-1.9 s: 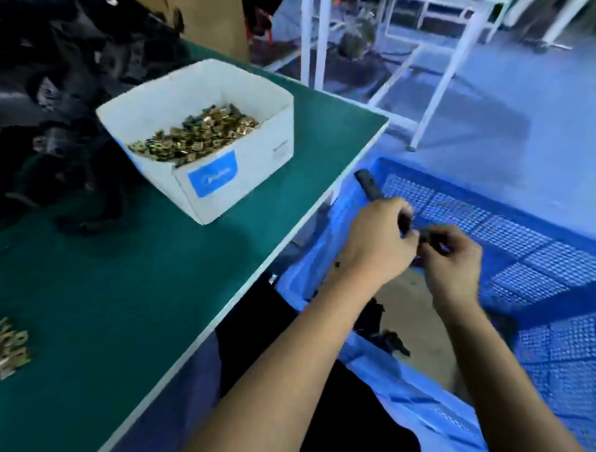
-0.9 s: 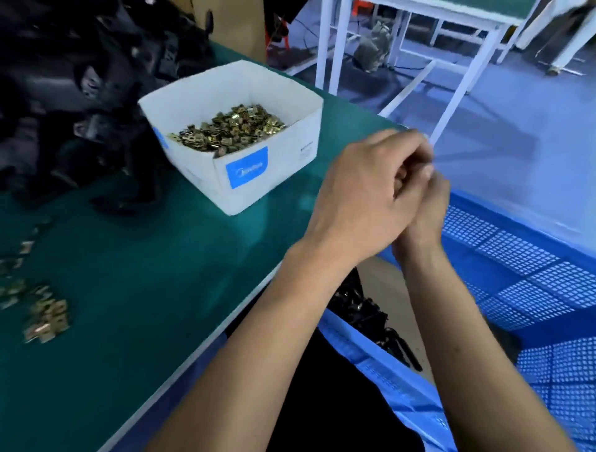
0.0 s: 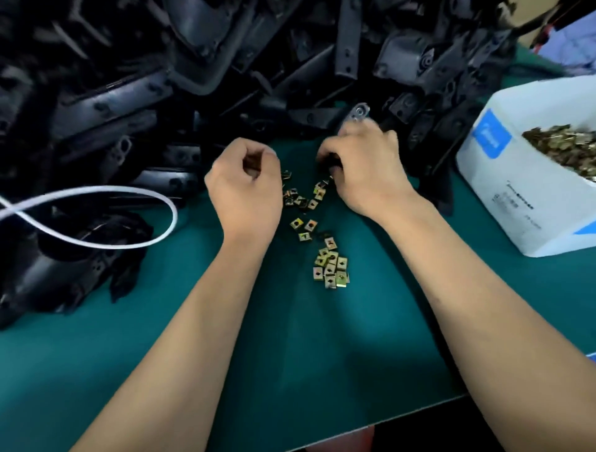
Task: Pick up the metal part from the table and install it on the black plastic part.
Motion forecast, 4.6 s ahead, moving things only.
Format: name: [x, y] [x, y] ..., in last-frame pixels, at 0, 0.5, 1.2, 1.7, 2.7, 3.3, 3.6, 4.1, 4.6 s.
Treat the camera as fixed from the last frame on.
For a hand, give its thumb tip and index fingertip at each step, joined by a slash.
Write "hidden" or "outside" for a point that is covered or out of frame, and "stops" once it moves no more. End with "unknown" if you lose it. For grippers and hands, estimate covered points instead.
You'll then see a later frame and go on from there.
black plastic bracket: [326, 118] [316, 119] [328, 115] [245, 143] [216, 142] [222, 141] [221, 137] [224, 140] [240, 137]
brass metal clip: hidden hidden hidden hidden [274, 190] [279, 172] [279, 163] [290, 154] [296, 153]
left hand: [263, 156]/[274, 157] [261, 162]/[267, 161] [271, 147]/[286, 153] [288, 146]/[295, 139] [263, 147]/[260, 158] [263, 158]/[263, 160] [263, 154]/[260, 154] [260, 150]/[260, 153] [272, 150]/[276, 145]
right hand: [343, 167]/[318, 153] [323, 154]/[328, 110] [372, 130]/[343, 99] [306, 168]/[301, 90] [277, 193]/[271, 189] [285, 177]/[278, 168] [287, 168]/[280, 160] [298, 171]/[286, 147] [299, 159]/[293, 145]

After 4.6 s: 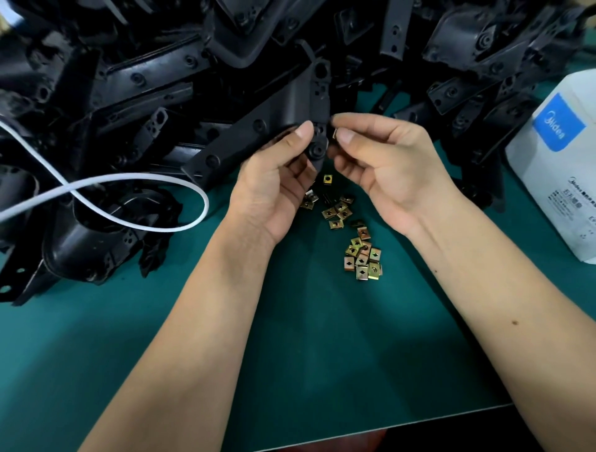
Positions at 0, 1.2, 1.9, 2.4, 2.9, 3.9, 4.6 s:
black plastic bracket: [277, 114] [282, 116] [281, 115] [292, 115] [254, 111] [291, 125] [291, 125]
brass metal clip: [335, 134] [333, 132] [335, 130] [331, 136] [302, 126] [334, 150] [332, 153]
left hand: [312, 129]/[313, 125] [313, 131]/[315, 129] [313, 132]/[316, 128] [330, 140]/[327, 140] [296, 129]/[290, 132] [325, 146]/[329, 140] [326, 150]/[331, 145]
right hand: [338, 141]/[333, 125] [339, 141]/[335, 127] [342, 137]/[338, 128] [341, 141]/[345, 127] [319, 179]/[332, 173] [357, 125]/[357, 119] [353, 127]/[355, 121]

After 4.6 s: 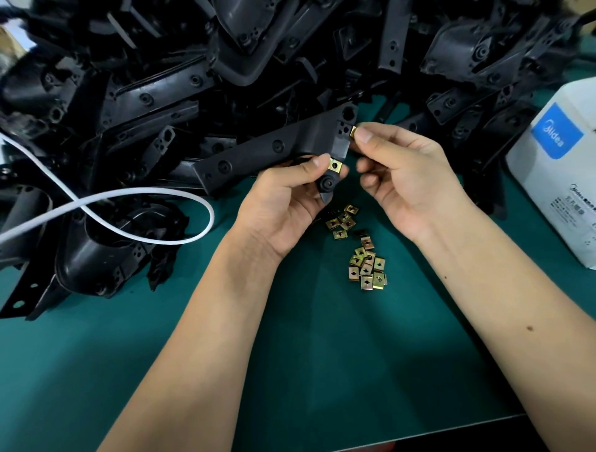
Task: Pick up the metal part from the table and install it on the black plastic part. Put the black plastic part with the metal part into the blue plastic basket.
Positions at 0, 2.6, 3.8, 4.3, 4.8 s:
black plastic bracket: [294, 140] outside hidden hidden hidden
left hand: [329, 163]/[333, 158] outside [552, 73]/[561, 65] [311, 157]/[318, 153] [332, 162]/[340, 159]
right hand: [355, 140]/[357, 135] outside unknown

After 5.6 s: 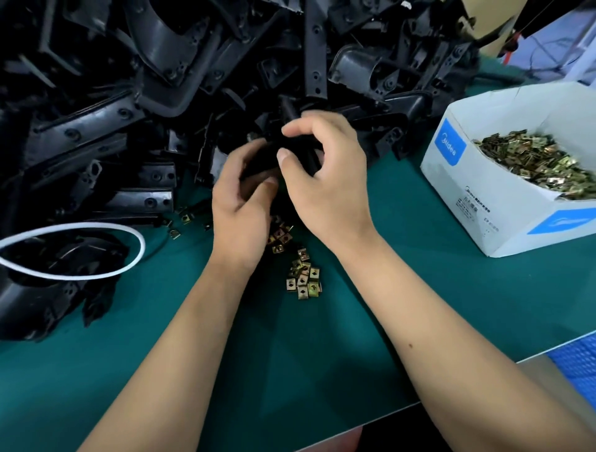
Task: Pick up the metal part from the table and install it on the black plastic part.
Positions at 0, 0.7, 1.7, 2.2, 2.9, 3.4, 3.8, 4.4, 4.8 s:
black plastic bracket: [284, 154] [233, 152] [101, 136] [203, 242] [194, 241] [195, 237] [206, 237] stops
brass metal clip: hidden hidden hidden hidden [244, 196] [252, 187] [249, 186] stops
left hand: [268, 182]/[267, 147] [150, 163]/[159, 140] [25, 118]/[63, 142] [207, 190]/[219, 205] [214, 195]/[217, 183] [216, 195]/[214, 191] [229, 201]/[230, 184] [229, 197]/[229, 177] [232, 197]/[231, 180]
right hand: [289, 152]/[289, 135] [305, 159]/[303, 147] [186, 218]/[177, 207] [241, 249]/[254, 233] [245, 195]/[249, 192] [264, 197]/[245, 175] [261, 183]/[259, 178] [249, 180]/[244, 178] [249, 180]/[246, 178]

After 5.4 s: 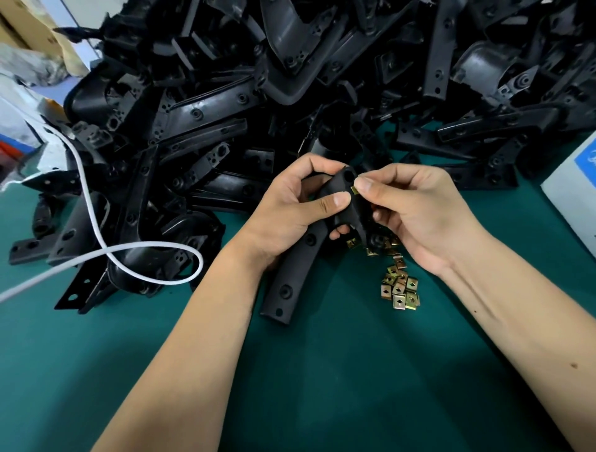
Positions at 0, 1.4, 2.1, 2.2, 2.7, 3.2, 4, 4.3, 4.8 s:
black plastic bracket: [315, 231] [256, 191] [297, 220] [298, 219] [298, 219] [298, 216] [300, 218] [300, 219] [305, 211]
brass metal clip: [355, 189] [256, 127] [326, 174] [324, 168] [326, 167] [323, 164] [332, 168] [334, 172] [327, 156]
brass metal clip: hidden hidden [357, 188] [355, 192] [354, 191] [356, 185] [356, 195] [352, 201] [352, 180]
left hand: [346, 197]/[343, 178] [258, 139]/[282, 130] [333, 184]/[340, 175] [332, 178]/[338, 173] [330, 186]/[330, 184] [329, 182]/[329, 181] [335, 183]/[337, 190] [337, 187]/[335, 190] [334, 172]/[330, 165]
right hand: [359, 187]/[360, 185] [302, 201]/[290, 190] [361, 185]/[360, 186] [361, 190]/[354, 186] [358, 195]/[358, 189] [362, 187]/[361, 184] [365, 197]/[363, 194] [358, 200]/[359, 198] [335, 193]/[353, 189]

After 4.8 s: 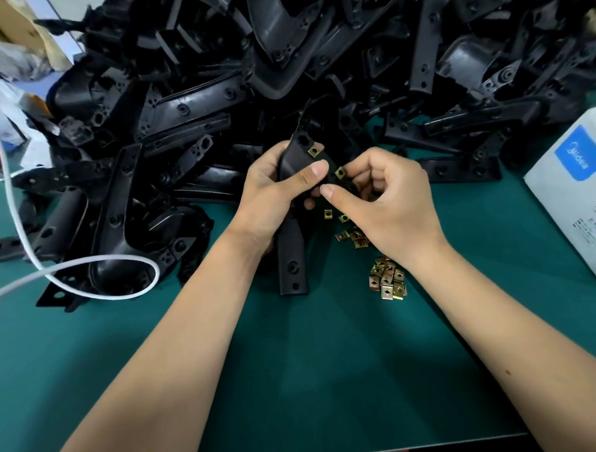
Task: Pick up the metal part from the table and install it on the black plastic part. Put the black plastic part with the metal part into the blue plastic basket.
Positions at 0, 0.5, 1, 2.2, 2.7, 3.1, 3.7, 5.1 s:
black plastic bracket: [294, 205] [299, 212] outside hidden hidden hidden hidden hidden
black plastic bracket: hidden hidden hidden hidden hidden [391, 176] [351, 167] [306, 128]
brass metal clip: [315, 150] [321, 157] outside hidden hidden hidden hidden hidden
brass metal clip: [340, 173] [344, 183] outside hidden hidden hidden hidden hidden
left hand: [322, 165]/[318, 159] [329, 173]/[322, 169] [593, 176]/outside outside [575, 157]/[588, 167] [324, 158]/[339, 158] [350, 177]/[363, 135] [344, 176]/[313, 166]
right hand: [323, 187]/[341, 183] [329, 192]/[353, 196] outside outside outside [412, 186]/[375, 165] [342, 174]/[354, 154] [343, 200]/[348, 199]

